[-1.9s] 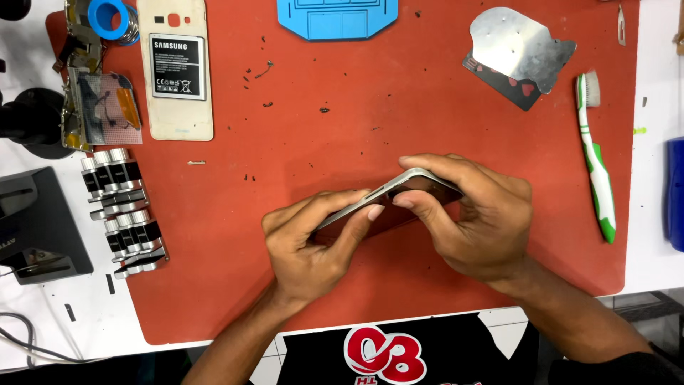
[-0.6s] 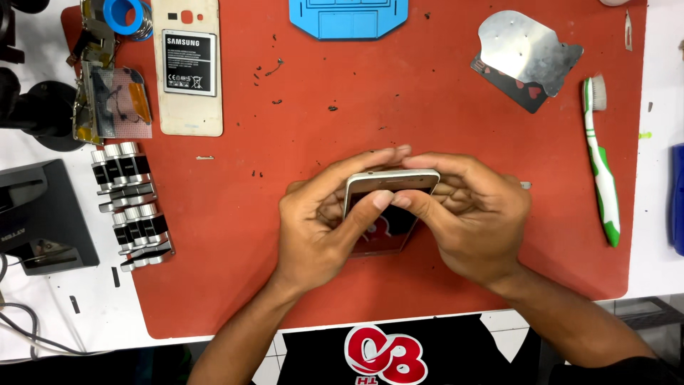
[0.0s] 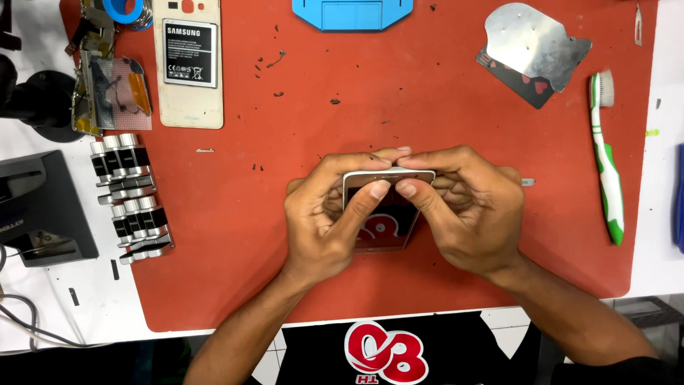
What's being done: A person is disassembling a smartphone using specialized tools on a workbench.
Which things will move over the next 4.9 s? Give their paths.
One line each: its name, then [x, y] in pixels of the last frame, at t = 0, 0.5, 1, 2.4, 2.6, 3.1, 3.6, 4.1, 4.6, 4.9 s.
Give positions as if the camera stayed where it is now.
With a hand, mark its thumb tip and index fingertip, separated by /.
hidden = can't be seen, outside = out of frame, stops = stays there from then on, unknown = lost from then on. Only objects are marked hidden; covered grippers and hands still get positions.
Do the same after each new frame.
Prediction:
gold Samsung smartphone: [387, 210] [381, 209] [380, 210] [397, 203] [392, 205] [390, 200] [392, 200] [395, 200] [402, 212] [399, 211]
left hand: [381, 185]/[385, 170] [383, 178]/[369, 149] [377, 177]/[362, 175] [379, 195]/[392, 176] [370, 183]/[380, 160] [364, 178]/[364, 139] [372, 181]/[365, 156] [375, 182]/[368, 157] [386, 191]/[379, 165] [382, 184]/[380, 158]
right hand: [402, 180]/[412, 163] [401, 169]/[409, 152] [398, 175]/[406, 158] [401, 192]/[409, 177] [396, 191]/[410, 154] [409, 177]/[424, 147] [428, 155]/[421, 132] [471, 132]/[423, 126] [450, 136]/[450, 167] [503, 121]/[474, 167]

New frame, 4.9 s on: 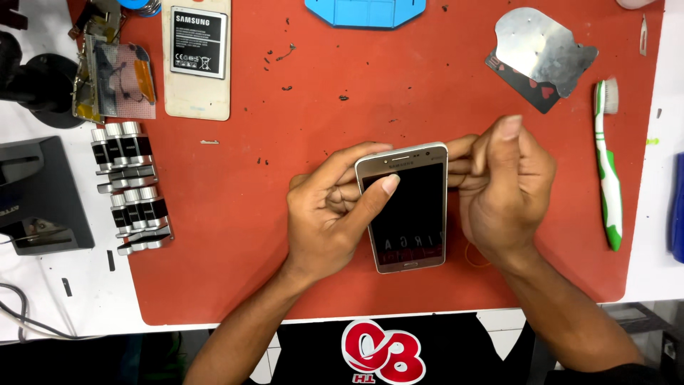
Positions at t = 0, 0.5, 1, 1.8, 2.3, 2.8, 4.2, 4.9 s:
gold Samsung smartphone: [405, 209] [404, 215] [394, 198] [438, 129] [420, 125] [421, 119] [427, 126] [433, 124]
left hand: [390, 181]/[389, 154] [392, 184]/[390, 157] [384, 172]/[380, 147] [355, 178]/[376, 120] [385, 183]/[374, 112] [377, 178]/[366, 107] [349, 169]/[349, 115] [353, 175]/[350, 110]
right hand: [514, 123]/[481, 168] [452, 133]/[458, 167] [411, 159]/[413, 146] [520, 102]/[516, 108] [484, 106]/[488, 110] [454, 128]/[484, 95] [459, 145]/[501, 107] [463, 146]/[505, 110]

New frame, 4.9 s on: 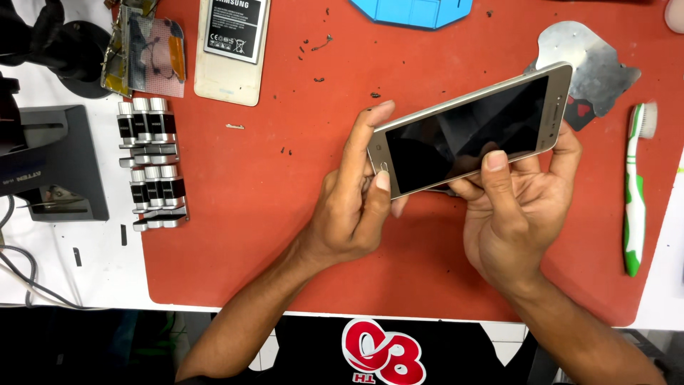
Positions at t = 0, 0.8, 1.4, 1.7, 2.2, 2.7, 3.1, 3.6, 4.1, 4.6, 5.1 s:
gold Samsung smartphone: [468, 130] [471, 133] [482, 129] [497, 123] [403, 124] [413, 127] [409, 129] [411, 131] [404, 128] [413, 131] [403, 127]
left hand: [383, 174]/[386, 108] [384, 172]/[383, 104] [392, 176]/[402, 118] [405, 177]/[416, 134] [401, 161]/[394, 129] [407, 160]/[392, 157] [404, 160]/[395, 151] [404, 161]/[392, 155] [399, 160]/[388, 154] [404, 165]/[381, 170] [398, 160]/[381, 163]
right hand: [495, 155]/[541, 123] [499, 157]/[546, 122] [512, 155]/[568, 118] [528, 145]/[608, 94] [411, 206]/[402, 151] [397, 202]/[404, 153] [394, 201]/[399, 157] [396, 204]/[401, 160] [390, 205]/[393, 148] [386, 207]/[400, 155] [393, 198]/[392, 145]

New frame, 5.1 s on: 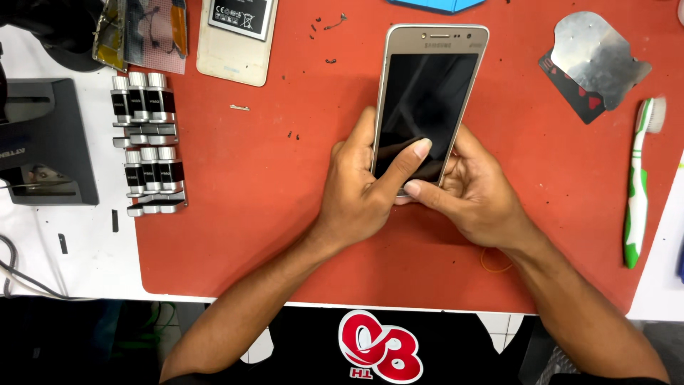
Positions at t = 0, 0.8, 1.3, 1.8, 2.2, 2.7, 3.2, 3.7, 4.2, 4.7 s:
gold Samsung smartphone: [425, 112] [441, 110] [474, 98] [455, 117] [503, 105] [453, 116] [491, 104] [458, 105] [437, 126] [442, 121]
left hand: [422, 145]/[402, 149] [422, 160]/[423, 148] [398, 137]/[414, 94] [396, 115]/[389, 150] [412, 153]/[429, 111] [362, 95]/[374, 118] [280, 169]/[377, 179] [372, 94]/[375, 124] [411, 52]/[370, 109] [416, 87]/[429, 85]
right hand: [409, 186]/[409, 132] [417, 204]/[419, 145] [428, 192]/[448, 119] [409, 202]/[428, 142] [435, 183]/[466, 137] [426, 202]/[437, 138] [444, 201]/[471, 160] [430, 188]/[442, 120] [409, 201]/[416, 149] [413, 193]/[421, 143]

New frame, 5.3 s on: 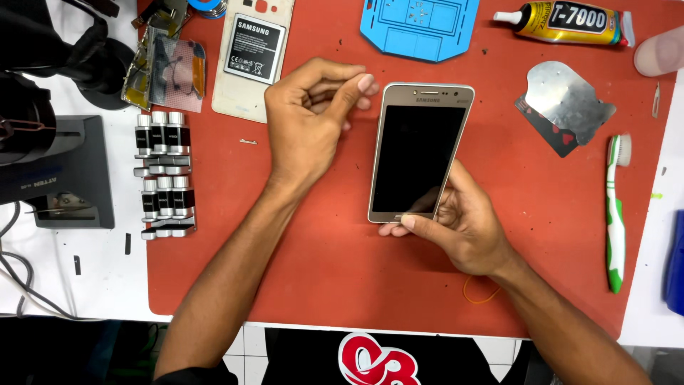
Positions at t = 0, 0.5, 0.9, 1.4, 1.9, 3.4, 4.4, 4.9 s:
gold Samsung smartphone: [418, 155] [422, 158] [413, 166] [396, 170] [392, 149] [411, 154] [416, 148] [400, 153]
left hand: [365, 76]/[364, 75] [348, 70]/[339, 126] [335, 70]/[336, 131] [375, 110]/[393, 108] [389, 126]/[320, 124] [392, 115]/[373, 125] [381, 102]/[375, 122] [380, 94]/[382, 114]
right hand: [405, 220]/[407, 170] [405, 220]/[408, 160] [401, 222]/[403, 179] [400, 229]/[400, 200] [438, 196]/[438, 144] [467, 166]/[482, 144] [477, 157]/[489, 142] [473, 204]/[502, 194]

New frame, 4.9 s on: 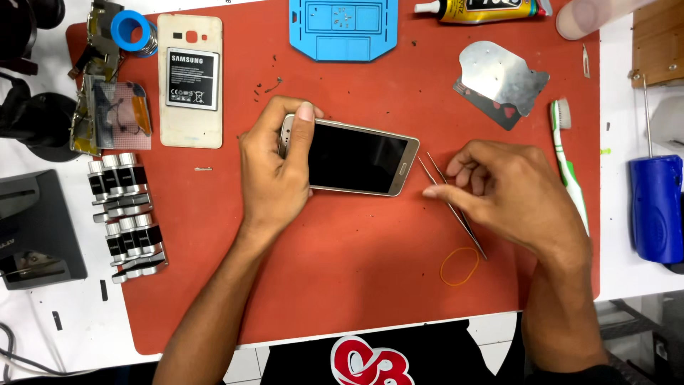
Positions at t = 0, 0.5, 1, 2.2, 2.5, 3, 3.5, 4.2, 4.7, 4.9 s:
gold Samsung smartphone: [351, 157] [344, 195] [341, 216] [347, 218] [347, 218] [347, 218] [348, 220] [386, 138] [389, 135] [385, 150]
metal tweezers: [454, 207] [449, 166] [484, 121] [502, 37] [491, 40] [491, 46] stops
left hand: [306, 108]/[316, 125] [328, 190]/[323, 179] [324, 222]/[305, 193] [438, 46]/[447, 43] [433, 53]/[441, 55] [335, 131]/[329, 133] [278, 173]/[264, 185] [345, 142]/[345, 89] [307, 89]/[338, 95] [312, 93]/[321, 143]
right hand: [428, 195]/[455, 180] [453, 174]/[446, 165] [478, 131]/[478, 104] [499, 40]/[493, 29] [506, 44]/[493, 33] [373, 181]/[371, 166] [355, 258]/[332, 203] [357, 177]/[403, 92] [364, 172]/[413, 83] [377, 200]/[395, 91]

